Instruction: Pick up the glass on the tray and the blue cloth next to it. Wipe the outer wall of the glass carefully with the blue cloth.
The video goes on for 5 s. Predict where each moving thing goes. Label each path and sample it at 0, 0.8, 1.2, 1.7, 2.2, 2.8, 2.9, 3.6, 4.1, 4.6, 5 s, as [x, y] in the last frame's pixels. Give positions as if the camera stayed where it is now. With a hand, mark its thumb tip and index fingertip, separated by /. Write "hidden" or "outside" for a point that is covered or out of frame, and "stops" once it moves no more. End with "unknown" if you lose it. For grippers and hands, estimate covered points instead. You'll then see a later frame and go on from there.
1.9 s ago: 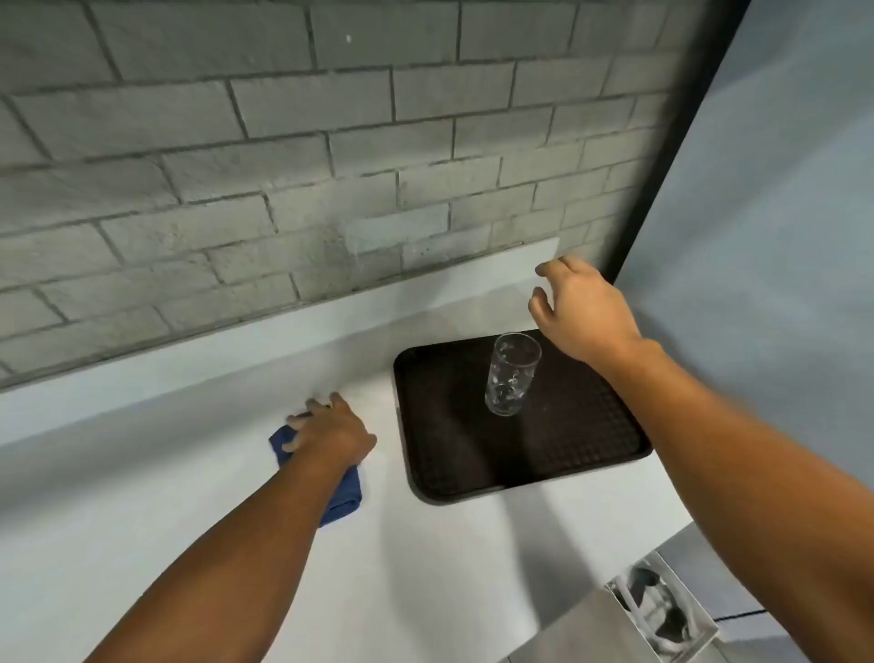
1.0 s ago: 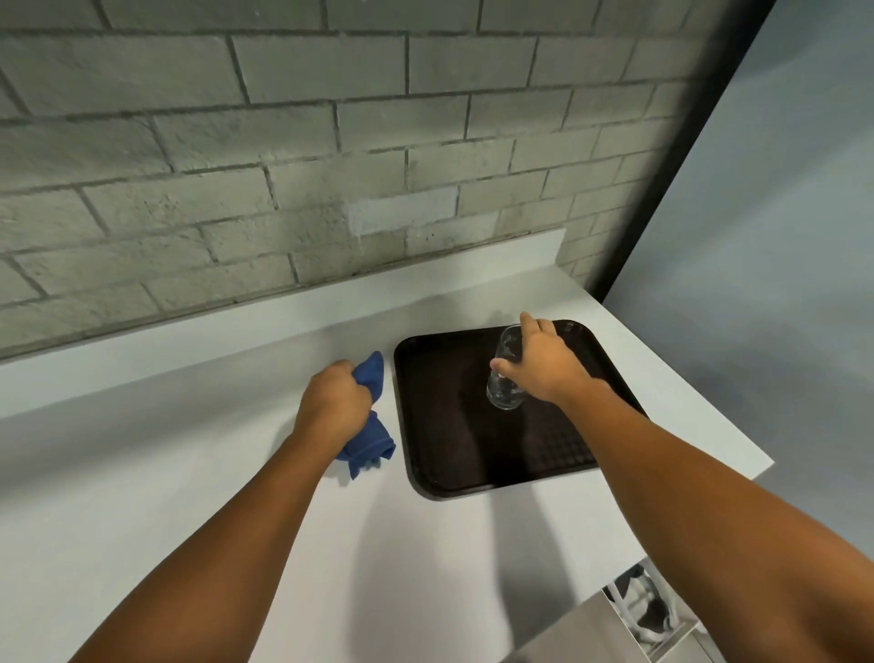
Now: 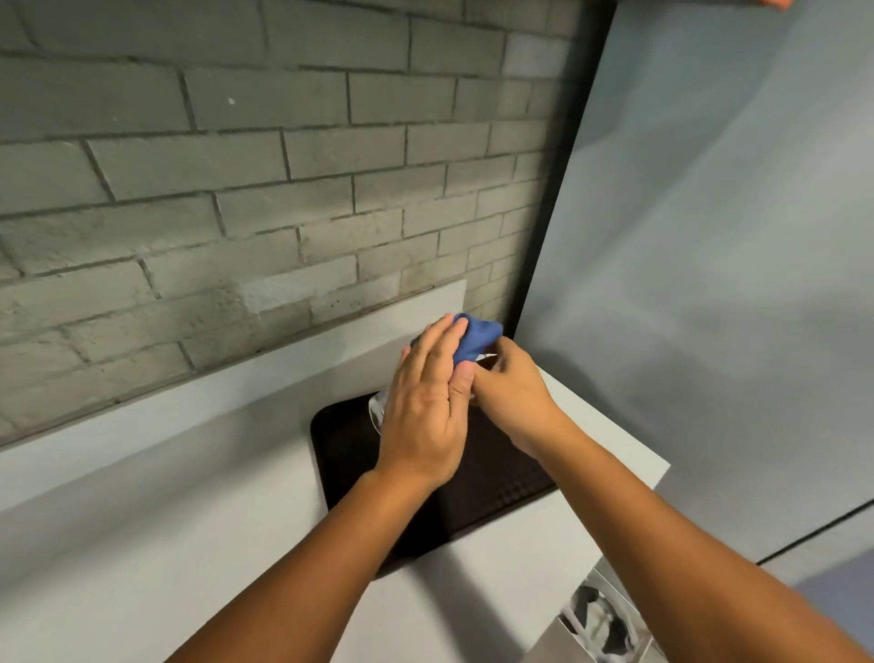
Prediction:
clear drinking glass: [410, 392] [475, 379] [463, 405] [467, 371] [458, 366] [448, 348] [447, 346] [428, 356] [412, 350] [428, 356] [419, 355]
blue cloth: [472, 342] [456, 386] [440, 393] [454, 378] [444, 383] [442, 366] [441, 364] [456, 318] [442, 337] [450, 329] [447, 331]
left hand: [460, 359]/[453, 320] [443, 332]/[454, 328] [433, 334]/[459, 339] [496, 396]/[451, 315] [478, 348]/[457, 325] [455, 324]/[447, 316] [458, 325]/[447, 312] [443, 320]/[432, 323] [412, 315]/[416, 323] [426, 321]/[429, 323] [431, 321]/[423, 338]
right hand: [454, 363]/[468, 352] [451, 354]/[480, 332] [442, 362]/[468, 333] [434, 350]/[462, 311] [481, 273]/[465, 293] [478, 316]/[459, 343] [480, 314]/[460, 340] [452, 307]/[437, 300] [431, 332]/[434, 344] [450, 318]/[441, 290] [439, 333]/[472, 276]

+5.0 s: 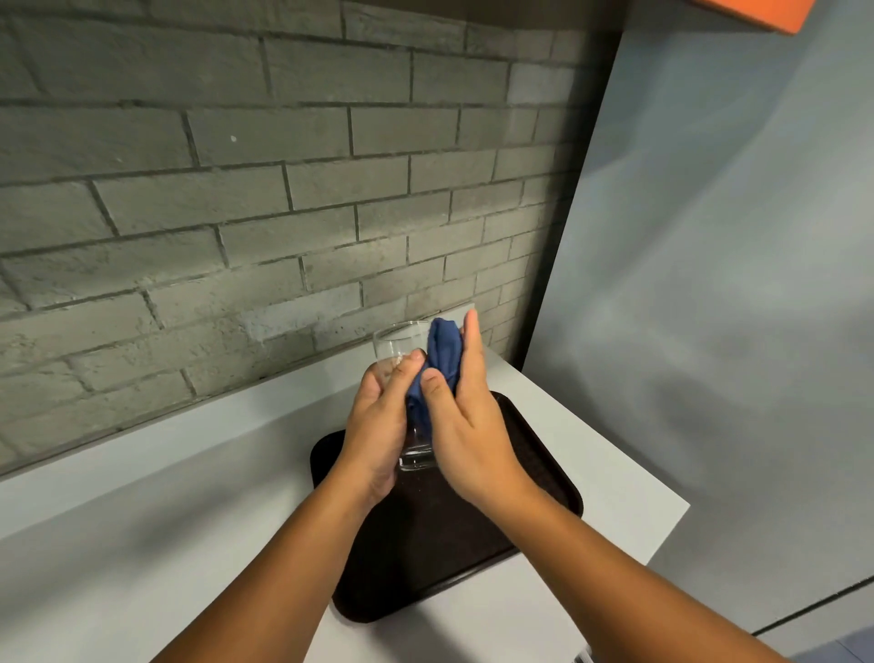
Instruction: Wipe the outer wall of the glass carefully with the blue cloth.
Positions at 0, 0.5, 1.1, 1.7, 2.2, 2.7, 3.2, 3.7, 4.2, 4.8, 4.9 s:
clear drinking glass: [411, 394] [427, 385] [436, 374] [441, 383] [433, 373] [438, 373] [438, 372] [445, 369] [437, 378] [446, 368] [451, 368]
blue cloth: [440, 369] [456, 395] [466, 387] [466, 385] [446, 349] [463, 375] [462, 382] [468, 388] [462, 382] [470, 369] [478, 391]
left hand: [424, 357]/[418, 373] [436, 347]/[429, 358] [452, 334]/[432, 353] [436, 336]/[442, 353] [434, 328]/[439, 347] [467, 331]/[447, 350] [440, 323]/[440, 335] [440, 319]/[448, 340] [458, 330]/[447, 349] [445, 319]/[459, 344] [446, 318]/[464, 348]
right hand: [431, 371]/[467, 311] [453, 358]/[442, 327] [468, 345]/[476, 308] [466, 341]/[471, 298] [457, 338]/[463, 295] [466, 337]/[469, 302] [462, 345]/[471, 306] [478, 332]/[451, 324] [471, 340]/[472, 312] [484, 337]/[472, 312] [488, 334]/[460, 323]

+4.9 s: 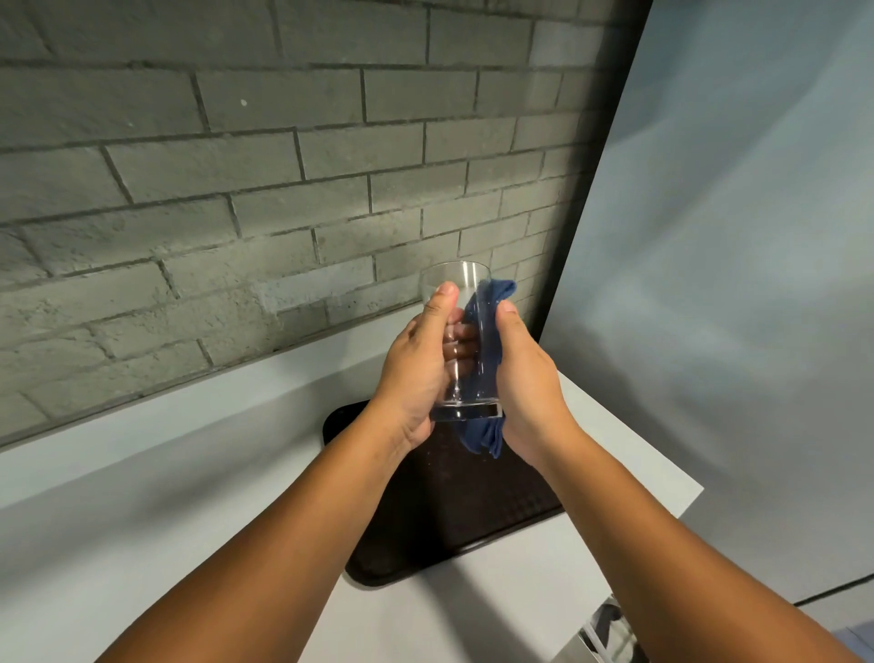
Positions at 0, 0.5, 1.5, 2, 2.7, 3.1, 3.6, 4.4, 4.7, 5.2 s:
clear drinking glass: [462, 342] [455, 339] [454, 341] [454, 338] [467, 341] [462, 345] [462, 339] [454, 338] [449, 331] [435, 344]
blue cloth: [489, 365] [481, 341] [478, 341] [477, 329] [489, 362] [497, 346] [491, 348] [483, 344] [479, 326] [454, 318]
left hand: [457, 290]/[476, 322] [464, 285]/[440, 308] [489, 301]/[473, 316] [465, 290]/[467, 307] [464, 289]/[458, 309] [504, 304]/[479, 318] [487, 290]/[461, 308] [477, 288]/[460, 310] [461, 275]/[443, 301] [433, 288]/[446, 307]
right hand: [501, 307]/[472, 296] [493, 306]/[489, 278] [488, 309]/[491, 274] [494, 304]/[491, 270] [496, 314]/[505, 277] [498, 316]/[494, 278] [497, 297]/[469, 286] [491, 303]/[473, 287] [486, 300]/[464, 279] [465, 313]/[469, 271]

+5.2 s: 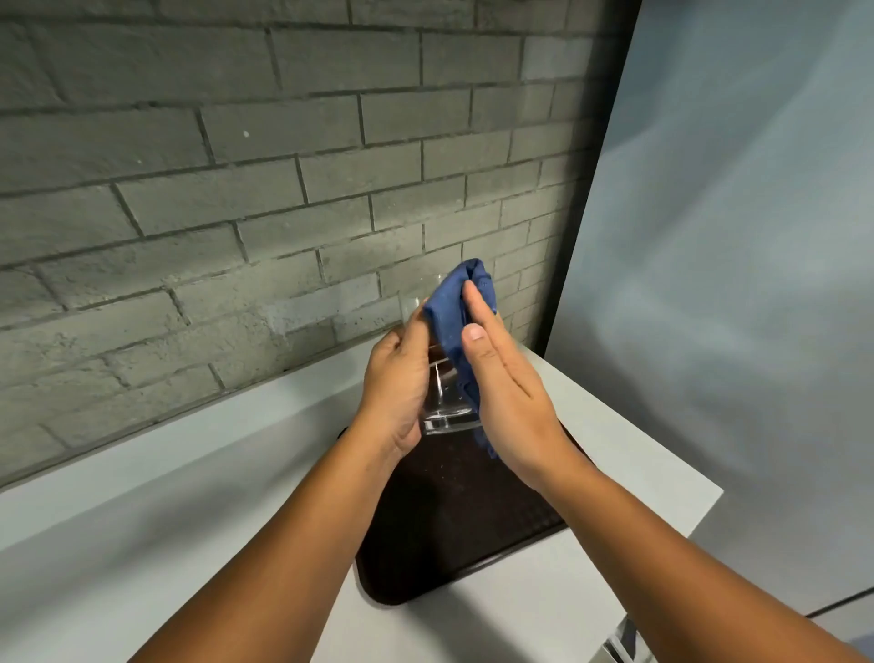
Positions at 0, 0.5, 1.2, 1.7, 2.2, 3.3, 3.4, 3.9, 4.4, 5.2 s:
clear drinking glass: [442, 358] [449, 362] [435, 359] [449, 372] [437, 357] [427, 361] [432, 357] [418, 358] [436, 362] [437, 354]
blue cloth: [460, 332] [477, 354] [457, 361] [458, 344] [458, 343] [442, 339] [453, 333] [458, 401] [461, 344] [469, 359]
left hand: [438, 304]/[452, 321] [443, 307]/[464, 332] [427, 303]/[454, 340] [426, 314]/[450, 339] [418, 305]/[440, 329] [426, 301]/[432, 322] [427, 301]/[432, 322] [409, 305]/[423, 332] [418, 309]/[438, 335] [446, 314]/[453, 329]
right hand: [471, 327]/[473, 285] [475, 342]/[469, 302] [467, 373]/[451, 334] [468, 338]/[452, 305] [463, 343]/[447, 309] [456, 346]/[448, 301] [464, 337]/[453, 298] [452, 357]/[443, 315] [465, 336]/[455, 301] [471, 338]/[468, 296]

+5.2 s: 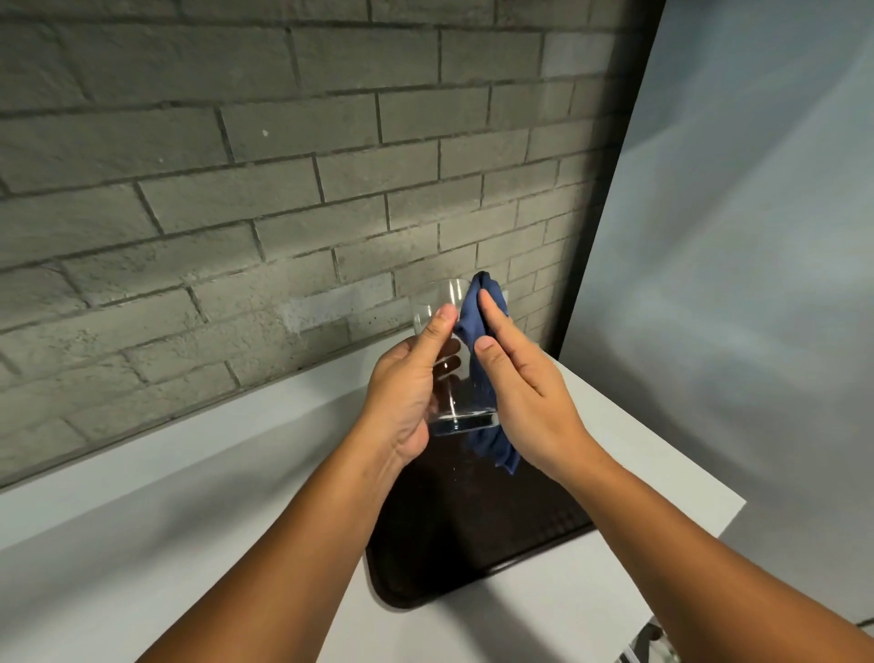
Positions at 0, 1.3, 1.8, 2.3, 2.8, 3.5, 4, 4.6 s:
clear drinking glass: [453, 357] [463, 359] [458, 353] [452, 354] [471, 338] [458, 355] [487, 384] [460, 442]
blue cloth: [486, 362] [497, 380] [487, 361] [474, 369] [480, 442] [490, 356] [515, 384] [520, 385]
left hand: [464, 317]/[469, 331] [454, 317]/[467, 337] [468, 304]/[482, 335] [442, 300]/[465, 331] [496, 317]/[464, 300] [446, 309]/[458, 331] [496, 337]/[499, 361] [486, 443]/[456, 420]
right hand: [488, 341]/[486, 298] [500, 336]/[485, 302] [497, 335]/[484, 291] [481, 336]/[467, 298] [495, 364]/[450, 366] [499, 352]/[485, 309] [519, 339]/[489, 342] [520, 341]/[518, 326]

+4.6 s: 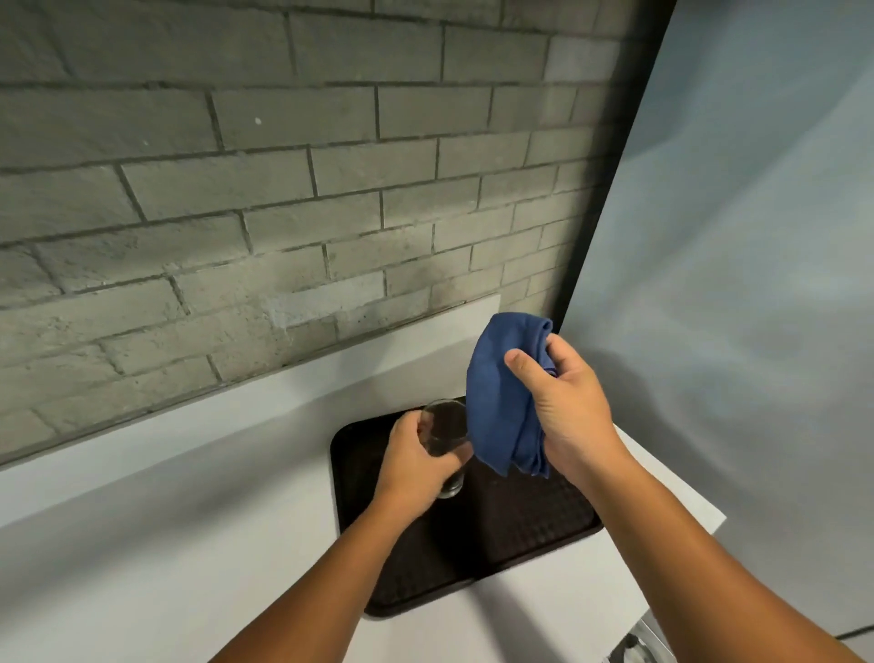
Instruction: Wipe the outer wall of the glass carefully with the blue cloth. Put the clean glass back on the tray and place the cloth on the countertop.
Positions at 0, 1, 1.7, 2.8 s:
blue cloth: [508, 394] [560, 475] [626, 477] [617, 483]
left hand: [471, 449]/[442, 424] [448, 461]/[439, 439] [499, 423]/[490, 408] [503, 420]/[488, 402]
right hand: [510, 349]/[509, 333] [574, 444]/[557, 430] [628, 447]/[626, 425] [607, 463]/[600, 433]

